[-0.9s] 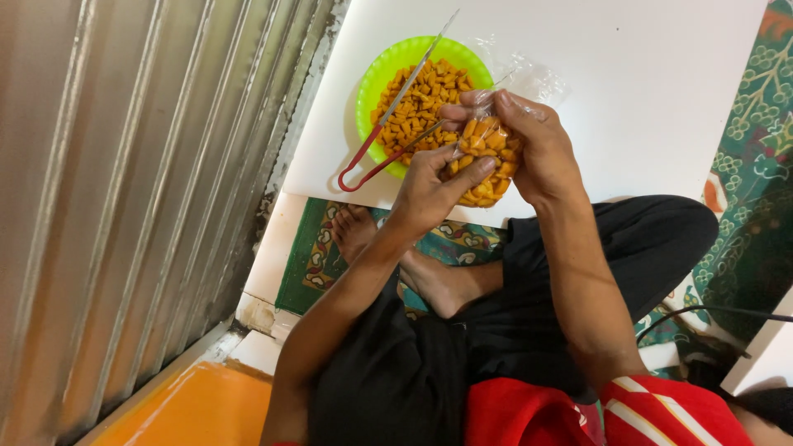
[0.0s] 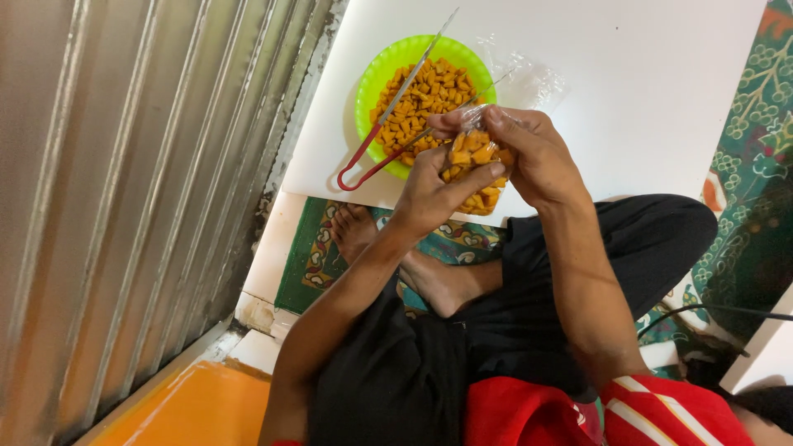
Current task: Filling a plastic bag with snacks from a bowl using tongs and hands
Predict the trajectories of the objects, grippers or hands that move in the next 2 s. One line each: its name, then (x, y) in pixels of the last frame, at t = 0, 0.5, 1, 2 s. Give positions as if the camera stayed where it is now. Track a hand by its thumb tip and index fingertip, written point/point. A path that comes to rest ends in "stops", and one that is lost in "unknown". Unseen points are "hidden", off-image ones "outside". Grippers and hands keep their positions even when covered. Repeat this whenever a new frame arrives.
left hand: (501, 165)/(495, 165) (499, 165)/(485, 170) (505, 164)/(482, 187) (495, 151)/(485, 182)
right hand: (483, 100)/(455, 119) (467, 101)/(447, 128) (480, 96)/(455, 115) (479, 110)/(447, 116)

